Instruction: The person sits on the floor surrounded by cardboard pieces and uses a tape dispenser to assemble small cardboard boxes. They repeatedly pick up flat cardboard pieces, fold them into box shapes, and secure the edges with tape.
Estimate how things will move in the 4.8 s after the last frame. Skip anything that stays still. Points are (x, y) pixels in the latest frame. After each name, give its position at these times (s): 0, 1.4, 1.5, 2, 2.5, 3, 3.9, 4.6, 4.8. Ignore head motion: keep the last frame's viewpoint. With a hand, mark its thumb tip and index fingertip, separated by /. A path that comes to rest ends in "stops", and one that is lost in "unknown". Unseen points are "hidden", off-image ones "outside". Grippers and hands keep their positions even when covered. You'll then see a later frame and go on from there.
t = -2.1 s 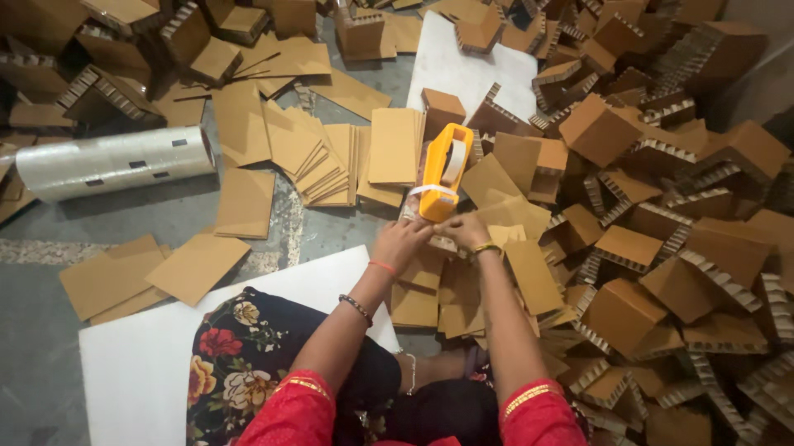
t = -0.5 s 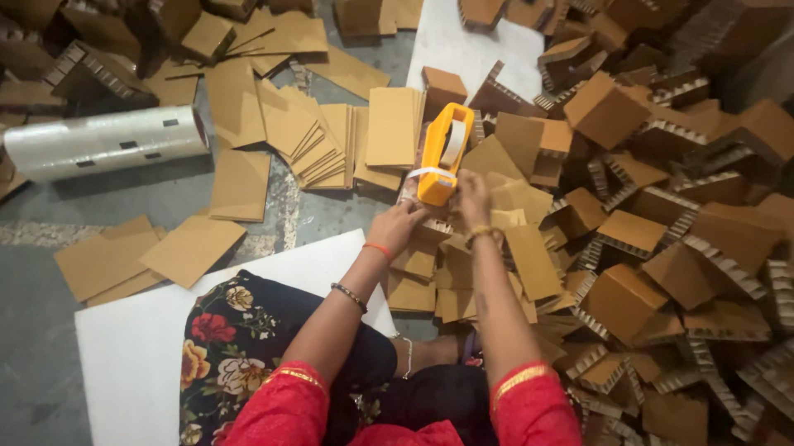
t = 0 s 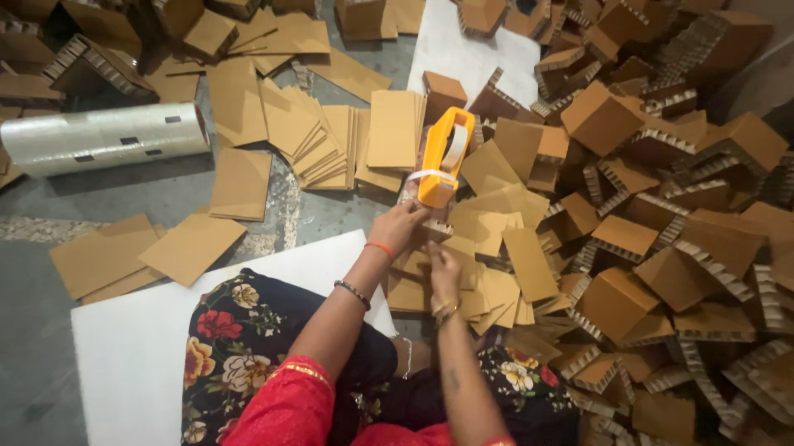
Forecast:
honeycomb cardboard corner piece: (428, 239) (442, 254) (449, 253) (428, 235) (430, 230) (433, 235) (450, 257) (232, 135) (144, 86)
left hand: (414, 224)/(426, 216) (427, 241)/(456, 222) (428, 243)/(455, 220) (410, 238)/(418, 212) (414, 234)/(423, 209) (413, 236)/(422, 210) (429, 258)/(448, 250) (345, 154)/(357, 146) (381, 176)/(388, 175)
right hand: (432, 245)/(424, 248) (431, 256)/(447, 236) (436, 248)/(447, 237) (439, 223)/(441, 216) (450, 211)/(440, 209) (435, 238)/(445, 236) (453, 244)/(446, 238) (542, 214)/(551, 201) (538, 233)/(546, 216)

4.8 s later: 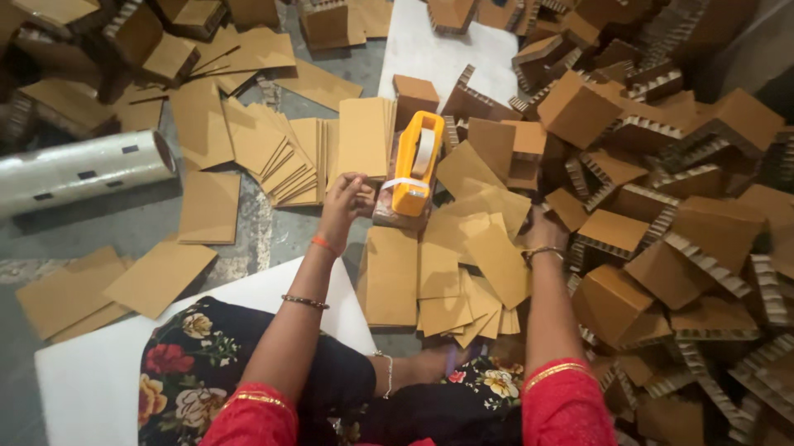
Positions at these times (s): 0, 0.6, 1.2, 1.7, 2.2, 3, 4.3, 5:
honeycomb cardboard corner piece: (546, 229) (489, 261) (401, 277) (398, 287) (396, 277) (398, 270) (402, 238) (409, 254)
flat tan cardboard sheet: hidden hidden (466, 265) (466, 265) (464, 269) (396, 280) hidden hidden
left hand: (356, 183)/(364, 182) (385, 253)/(384, 224) (391, 228)/(387, 223) (385, 264)/(392, 259) (374, 254)/(383, 250) (390, 270)/(388, 245) (381, 228)/(395, 215) (394, 256)/(408, 246)
right hand: (528, 225)/(534, 207) (524, 252)/(529, 242) (404, 275)/(401, 257) (415, 268)/(419, 257) (472, 260)/(478, 256) (405, 273)/(418, 247) (415, 242)/(423, 234) (429, 241)/(424, 234)

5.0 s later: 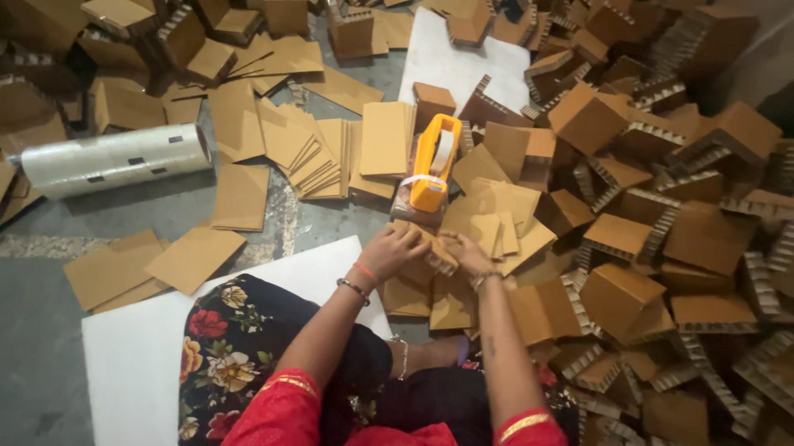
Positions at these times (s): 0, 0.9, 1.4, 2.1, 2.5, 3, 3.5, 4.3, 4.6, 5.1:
left hand: (411, 252)/(425, 242) (395, 237)/(392, 205) (405, 229)/(417, 223) (406, 225)/(418, 219) (407, 228)/(421, 221) (417, 249)/(432, 241) (410, 244)/(427, 215) (400, 241)/(410, 215) (402, 242)/(409, 214) (407, 245)/(414, 214)
right hand: (443, 241)/(439, 234) (426, 249)/(434, 229) (446, 176)/(441, 178) (427, 246)/(439, 245) (432, 202)/(433, 209) (446, 233)/(450, 230) (420, 254)/(433, 239) (447, 204)/(435, 209) (425, 248)/(426, 256) (441, 205)/(434, 210)

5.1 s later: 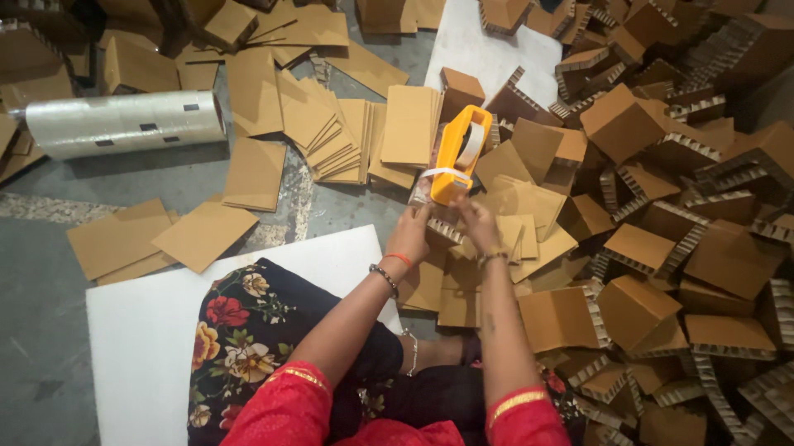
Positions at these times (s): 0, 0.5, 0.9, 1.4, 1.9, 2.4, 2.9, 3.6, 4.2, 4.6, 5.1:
honeycomb cardboard corner piece: (442, 238) (450, 246) (379, 167) hidden hidden hidden hidden hidden hidden hidden hidden
honeycomb cardboard corner piece: (561, 320) (561, 320) (561, 320) (515, 273) (430, 283) (438, 278) (422, 264) (435, 271) (437, 249) (433, 235) (436, 228)
flat tan cardboard sheet: hidden hidden hidden hidden (505, 245) (504, 237) (456, 266) (428, 277) hidden hidden hidden
left hand: (421, 238)/(432, 207) (435, 242)/(452, 228) (365, 166)/(355, 143) (410, 216)/(408, 204) (431, 240)/(419, 234) (421, 258)/(424, 255) (416, 242)/(427, 239) (419, 251)/(436, 241) (413, 232)/(423, 223) (416, 221)/(429, 211) (423, 216)/(431, 211)
right hand: (459, 200)/(451, 204) (462, 231)/(459, 230) (515, 252)/(527, 238) (529, 284)/(537, 259) (446, 280)/(446, 241) (477, 258)/(487, 247) (473, 270)/(474, 268) (422, 280)/(461, 241) (437, 241)/(462, 231) (465, 169)/(463, 174) (437, 239)/(454, 236)

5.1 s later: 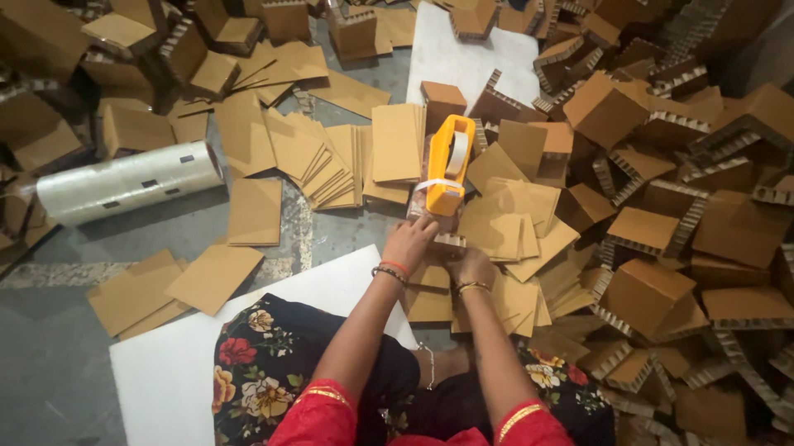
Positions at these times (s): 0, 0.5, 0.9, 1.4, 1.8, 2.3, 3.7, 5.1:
honeycomb cardboard corner piece: (439, 249) (440, 251) (445, 260) (440, 231) (427, 256) (435, 249) (437, 250) (447, 258)
left hand: (426, 237)/(433, 231) (429, 240)/(433, 233) (442, 268)/(450, 260) (421, 260)/(404, 245) (429, 254)/(430, 227) (420, 237)/(432, 227) (422, 234)/(435, 226) (439, 258)/(455, 247)
right hand: (444, 257)/(460, 251) (447, 214)/(453, 215) (466, 252)/(469, 245) (450, 250)/(466, 232) (441, 260)/(438, 239) (465, 186)/(465, 196) (447, 252)/(452, 252) (473, 248)/(474, 242)

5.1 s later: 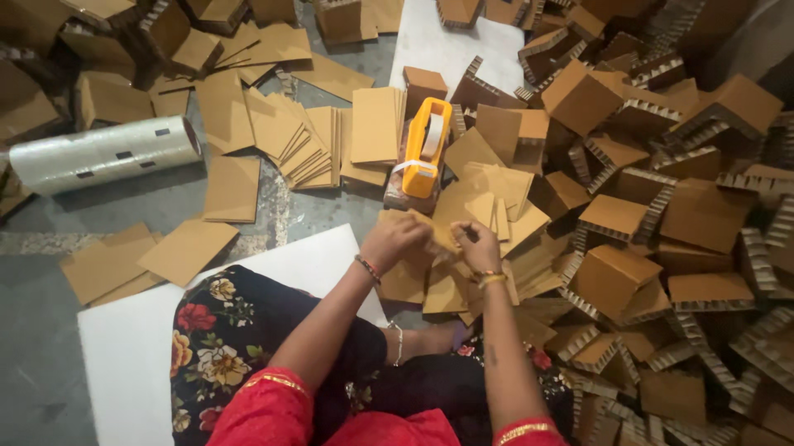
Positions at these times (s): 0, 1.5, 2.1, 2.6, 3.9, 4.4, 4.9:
honeycomb cardboard corner piece: (531, 136) (531, 136) (531, 136) (531, 136) (531, 136) (547, 116) (433, 257)
left hand: (413, 237)/(429, 226) (402, 232)/(404, 206) (402, 228)/(398, 201) (402, 233)/(401, 203) (257, 152)/(270, 131) (368, 184)/(368, 186) (393, 225)/(394, 225)
right hand: (448, 230)/(450, 224) (446, 159)/(433, 169) (414, 236)/(413, 248) (422, 225)/(425, 206) (511, 203)/(511, 202) (549, 140)/(567, 105) (457, 251)/(467, 234)

